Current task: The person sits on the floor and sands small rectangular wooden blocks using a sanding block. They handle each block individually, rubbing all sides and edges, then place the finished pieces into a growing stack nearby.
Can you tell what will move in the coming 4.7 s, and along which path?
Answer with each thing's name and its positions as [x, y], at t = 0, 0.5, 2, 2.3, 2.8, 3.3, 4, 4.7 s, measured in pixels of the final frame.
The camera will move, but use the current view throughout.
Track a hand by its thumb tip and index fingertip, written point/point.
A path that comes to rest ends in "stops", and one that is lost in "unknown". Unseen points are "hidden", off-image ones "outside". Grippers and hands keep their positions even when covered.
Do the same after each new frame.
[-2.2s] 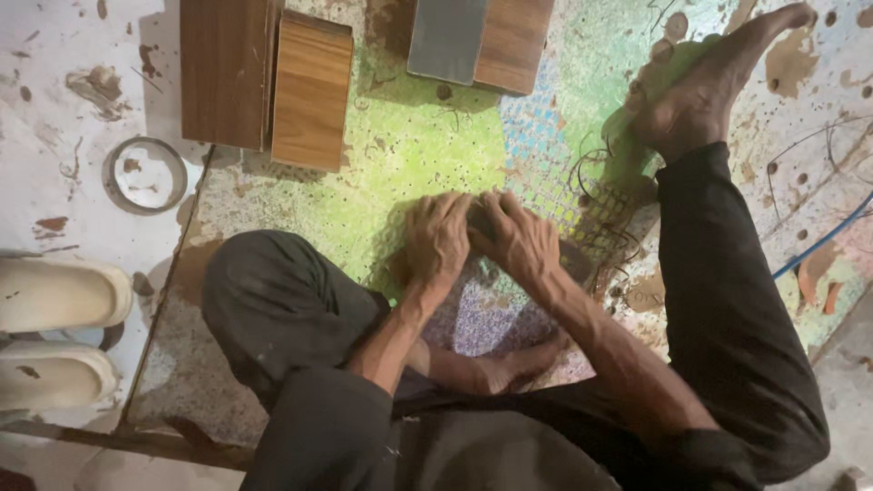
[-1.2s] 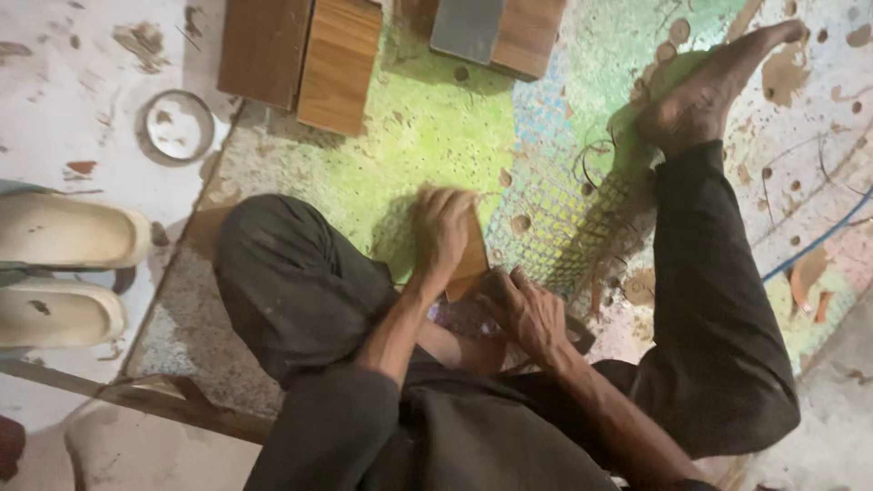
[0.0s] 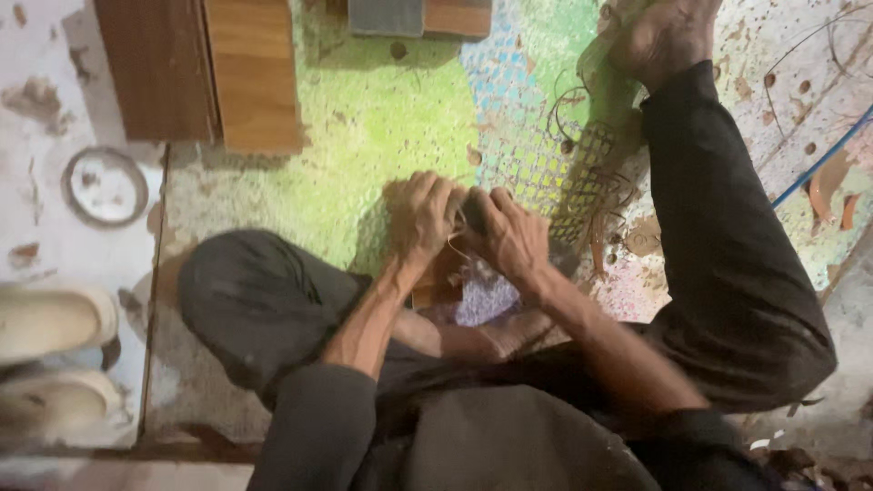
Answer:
dark flat metal blade tool: [521, 237] [538, 201] [497, 147] [505, 167] [594, 233] [522, 271] [509, 159] [513, 220]
brown wood-grain block: [436, 252] [435, 258] [422, 216] [415, 226] [434, 205] [444, 206] [452, 215] [411, 225]
left hand: [464, 192]/[449, 199] [514, 254]/[474, 202] [438, 187]/[409, 172] [474, 245]/[465, 198] [427, 210]/[440, 196] [453, 158]/[444, 138] [440, 157]/[431, 146] [433, 181]/[432, 166]
right hand: [460, 230]/[479, 201] [456, 227]/[464, 205] [451, 193]/[440, 168] [457, 176]/[457, 155] [561, 227]/[569, 179] [465, 247]/[493, 216] [446, 175]/[448, 153] [447, 204]/[468, 183]

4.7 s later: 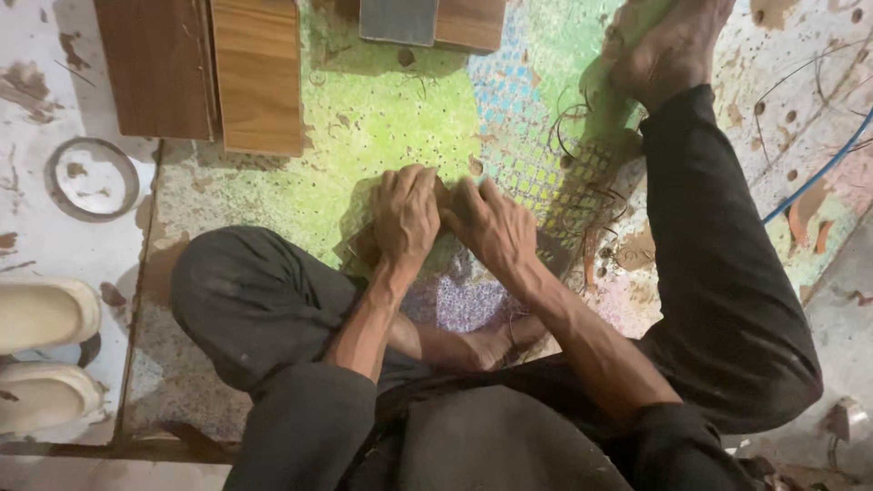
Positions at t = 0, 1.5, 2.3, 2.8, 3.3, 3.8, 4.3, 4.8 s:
dark flat metal blade tool: [507, 229] [507, 222] [498, 190] [499, 264] [509, 169] [551, 251] [541, 275] [543, 255]
brown wood-grain block: [406, 229] [429, 222] [427, 219] [441, 245] [438, 241] [445, 247] [453, 221] [440, 231]
left hand: [430, 186]/[430, 172] [428, 174]/[439, 157] [424, 171]/[431, 149] [453, 170]/[442, 174] [425, 163]/[425, 182] [467, 217]/[419, 185] [481, 204]/[471, 192] [485, 208]/[463, 172]
right hand: [443, 210]/[465, 191] [445, 200]/[466, 173] [437, 181]/[448, 151] [446, 236]/[473, 208] [461, 204]/[446, 181] [495, 246]/[508, 201] [505, 257]/[527, 229] [496, 222]/[507, 209]

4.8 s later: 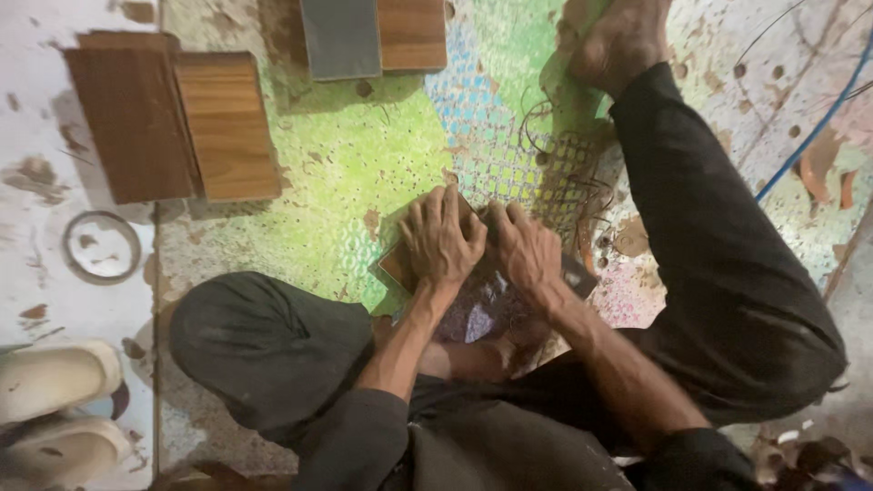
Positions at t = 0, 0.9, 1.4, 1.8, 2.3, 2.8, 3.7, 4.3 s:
dark flat metal blade tool: [540, 254] [522, 215] [487, 212] [587, 261] [525, 273] [487, 307] [500, 301] [529, 292]
brown wood-grain block: [430, 245] [422, 236] [401, 239] [427, 241] outside [328, 9] stops
dark brown wood-grain block: [131, 125] [131, 125] [131, 125] [131, 125] [131, 125] [131, 125] [116, 90] [435, 257]
light golden wood-grain block: [229, 128] [229, 128] [229, 128] [229, 128] [229, 128] [221, 114] [261, 133] [261, 133]
left hand: [474, 216]/[448, 184] [457, 196]/[451, 184] [433, 220]/[422, 176] [438, 263]/[427, 206] outside [314, 107]/[226, 62] [178, 112]/[54, 87] [418, 201]/[403, 171]
right hand: [489, 228]/[498, 214] [455, 211]/[466, 186] [431, 210]/[425, 191] [581, 238]/[584, 217] [519, 249]/[513, 231] [453, 335]/[443, 316] [482, 302]/[492, 259] [469, 273]/[491, 235]

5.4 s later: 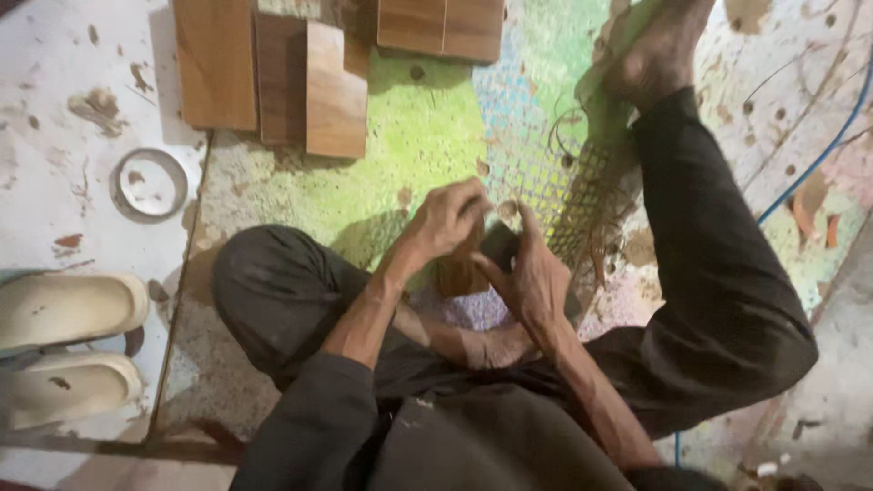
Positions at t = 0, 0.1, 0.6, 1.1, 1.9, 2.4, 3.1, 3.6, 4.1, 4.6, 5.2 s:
dark flat metal blade tool: [525, 270] [541, 281] [521, 315] [516, 303] [541, 269] [534, 234] [551, 204] [540, 294] [512, 234] [518, 190] [518, 178]
dark brown wood-grain block: [462, 248] [462, 244] [462, 248] [458, 243] [447, 233] [442, 244] [433, 229] [453, 226] [446, 225] [449, 227] [434, 238]
left hand: [490, 190]/[481, 194] [481, 162]/[482, 166] [479, 176]/[482, 178] [474, 204]/[477, 196] [465, 197]/[462, 191] [463, 209]/[460, 192] [486, 210]/[476, 194] [459, 180]/[458, 166] [444, 180]/[452, 164] [445, 181]/[453, 168] [458, 208]/[442, 162]
right hand: [479, 267]/[526, 210] [491, 271]/[536, 223] [477, 288]/[506, 264] [469, 261]/[497, 246] [487, 253]/[507, 223] [473, 225]/[485, 201] [487, 229]/[487, 203] [479, 271]/[497, 242] [460, 218]/[483, 204] [455, 195]/[465, 168] [459, 210]/[452, 183]

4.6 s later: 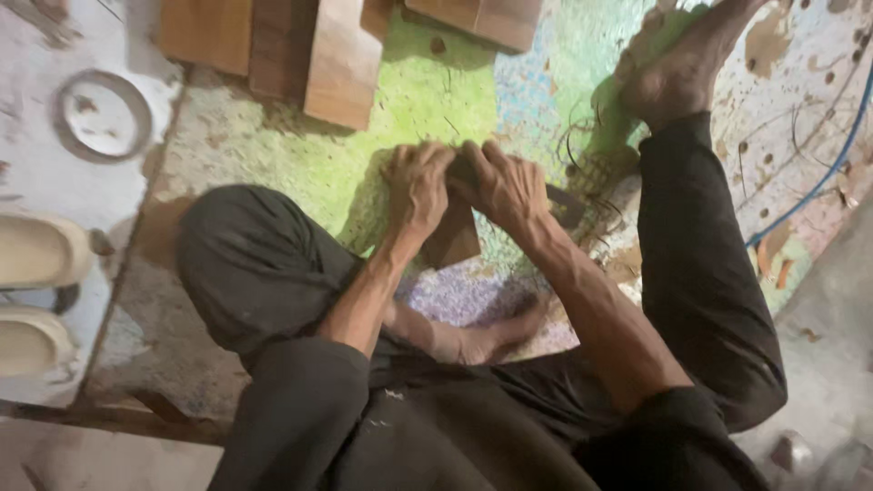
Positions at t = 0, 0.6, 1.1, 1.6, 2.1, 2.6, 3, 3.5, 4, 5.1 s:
dark flat metal blade tool: [516, 188] [517, 176] [507, 267] [518, 222] [510, 202] [616, 284] [582, 266] [569, 268] [566, 271] [521, 226]
dark brown wood-grain block: [442, 215] [424, 225] [426, 224] [421, 224] [406, 227] [409, 221] [409, 221] [402, 212] [437, 202] [449, 224]
left hand: [444, 166]/[454, 153] [452, 196]/[444, 146] [448, 185]/[453, 176] [451, 188]/[453, 180] [447, 216]/[443, 175] [502, 283]/[505, 268] [482, 267]/[480, 239] [401, 229]/[428, 184] [423, 159]/[417, 132] [471, 199]/[476, 174]
right hand: [450, 182]/[466, 155] [451, 198]/[449, 168] [453, 239]/[481, 213] [454, 215]/[464, 186] [451, 224]/[443, 185] [608, 249]/[633, 219] [576, 259]/[586, 226] [559, 247]/[571, 234] [556, 245]/[549, 230] [470, 203]/[484, 177]

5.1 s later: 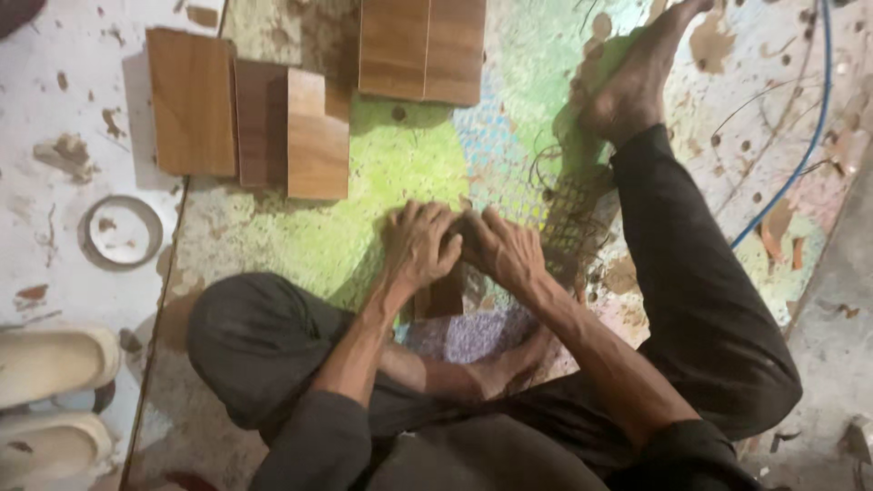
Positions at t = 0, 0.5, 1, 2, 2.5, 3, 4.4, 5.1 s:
dark flat metal blade tool: [511, 255] [517, 231] [509, 274] [492, 310] [498, 294] [506, 251] [507, 295] [508, 254]
dark brown wood-grain block: [438, 267] [436, 264] [426, 251] [420, 260] [440, 257] [440, 259] [436, 268] [425, 269]
left hand: [458, 239]/[459, 215] [420, 222]/[400, 214] [442, 226]/[452, 213] [397, 221]/[386, 211] [441, 215]/[455, 203] [439, 225]/[454, 200] [447, 235]/[441, 214] [447, 236]/[449, 217]
right hand: [459, 242]/[467, 216] [452, 246]/[457, 216] [451, 254]/[476, 231] [462, 295]/[459, 265] [451, 263]/[476, 249] [451, 231]/[470, 203] [456, 272]/[478, 244] [451, 253]/[464, 226]

